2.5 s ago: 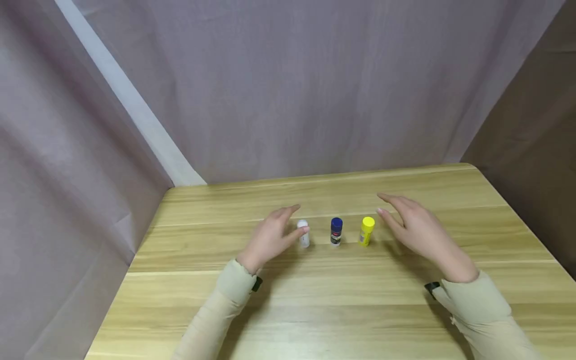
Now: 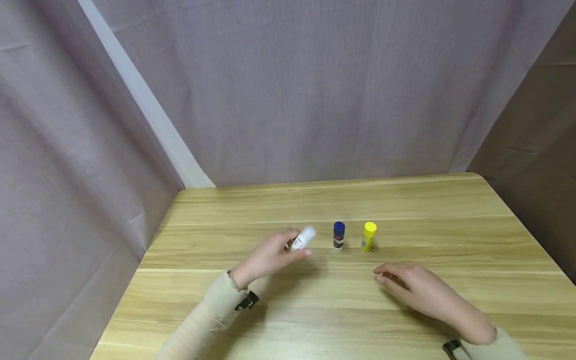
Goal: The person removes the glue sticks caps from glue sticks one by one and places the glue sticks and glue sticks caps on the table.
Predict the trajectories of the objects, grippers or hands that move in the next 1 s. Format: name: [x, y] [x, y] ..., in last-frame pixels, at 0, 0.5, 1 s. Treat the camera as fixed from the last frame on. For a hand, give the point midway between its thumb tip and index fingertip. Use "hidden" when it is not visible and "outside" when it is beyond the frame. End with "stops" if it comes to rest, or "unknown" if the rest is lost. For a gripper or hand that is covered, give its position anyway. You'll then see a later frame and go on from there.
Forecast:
white glue stick: [301, 241] [296, 243] [317, 261]
clear glue stick cap: [310, 233] [310, 240] [332, 260]
left hand: [316, 252] [310, 248] [328, 266]
right hand: [384, 274] [386, 273] [354, 260]

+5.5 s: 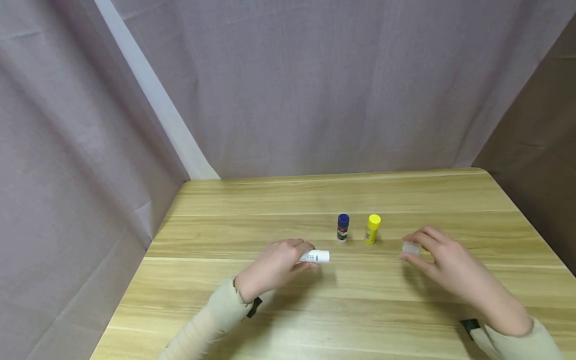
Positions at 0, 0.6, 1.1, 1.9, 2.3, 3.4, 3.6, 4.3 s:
white glue stick: [311, 257] [310, 262] [311, 263] [308, 267] [308, 270] [296, 259] [287, 254] [246, 247]
clear glue stick cap: [411, 248] [411, 251] [423, 249] [430, 266] [434, 272] stops
left hand: [323, 260] [322, 264] [323, 264] [321, 268] [321, 269] [314, 257] [306, 251] [268, 242]
right hand: [409, 248] [413, 251] [425, 249] [431, 265] [433, 270] stops

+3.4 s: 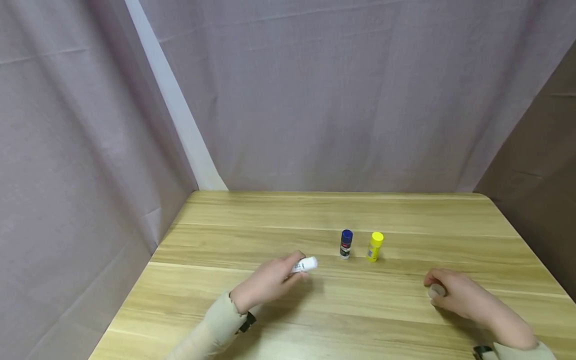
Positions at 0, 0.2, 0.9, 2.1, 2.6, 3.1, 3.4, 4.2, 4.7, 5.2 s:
white glue stick: [301, 266] [292, 261] [253, 252] [239, 264] stops
left hand: [317, 269] [309, 263] [272, 251] [257, 262] [258, 266] [258, 262] [257, 246] [290, 235] [324, 239] [340, 240]
right hand: [433, 290] [434, 290] [433, 293] [438, 292] [436, 291] [436, 292] [432, 288] [423, 284] [418, 287] [417, 287]

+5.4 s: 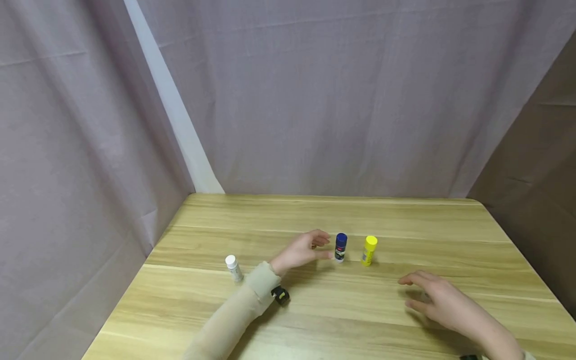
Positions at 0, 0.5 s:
left hand: [340, 245] [350, 255]

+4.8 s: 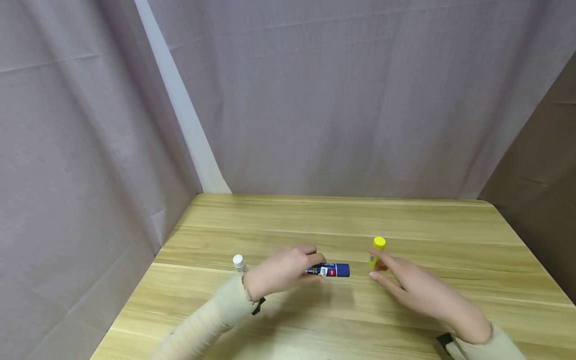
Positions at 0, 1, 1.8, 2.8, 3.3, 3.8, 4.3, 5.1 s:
dark blue glue stick: [325, 270] [335, 289] [338, 296] [339, 297] [338, 297] [338, 296] [337, 296] [336, 300]
dark blue glue stick cap: [343, 270] [354, 291] [358, 299] [360, 299] [359, 299] [360, 299] [359, 297] [359, 302]
left hand: [332, 274] [343, 294] [346, 299] stops
right hand: [376, 261] [363, 296] [367, 305] [364, 302] [362, 297] [363, 302] [361, 296] [361, 304]

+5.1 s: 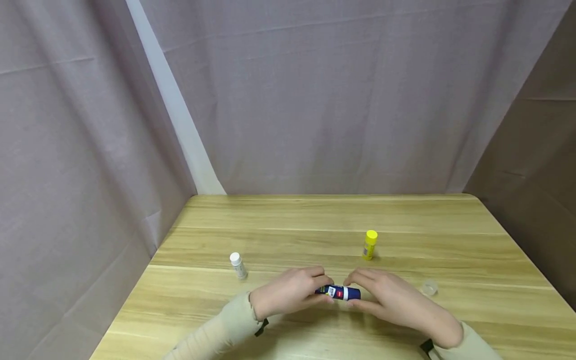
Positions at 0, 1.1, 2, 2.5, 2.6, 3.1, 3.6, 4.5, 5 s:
dark blue glue stick: [332, 292] [333, 294] [332, 295] [324, 291] [323, 289] [320, 288] stops
dark blue glue stick cap: [354, 293] [356, 296] [357, 299] [362, 287] [365, 284] [388, 272] [414, 264] [432, 264] [438, 271]
left hand: [341, 294] [343, 297] [342, 299] [334, 293] [333, 292] [329, 291] stops
right hand: [355, 294] [358, 299] [360, 303] [364, 289] [367, 286] [392, 274] [420, 267] [434, 264] [440, 270]

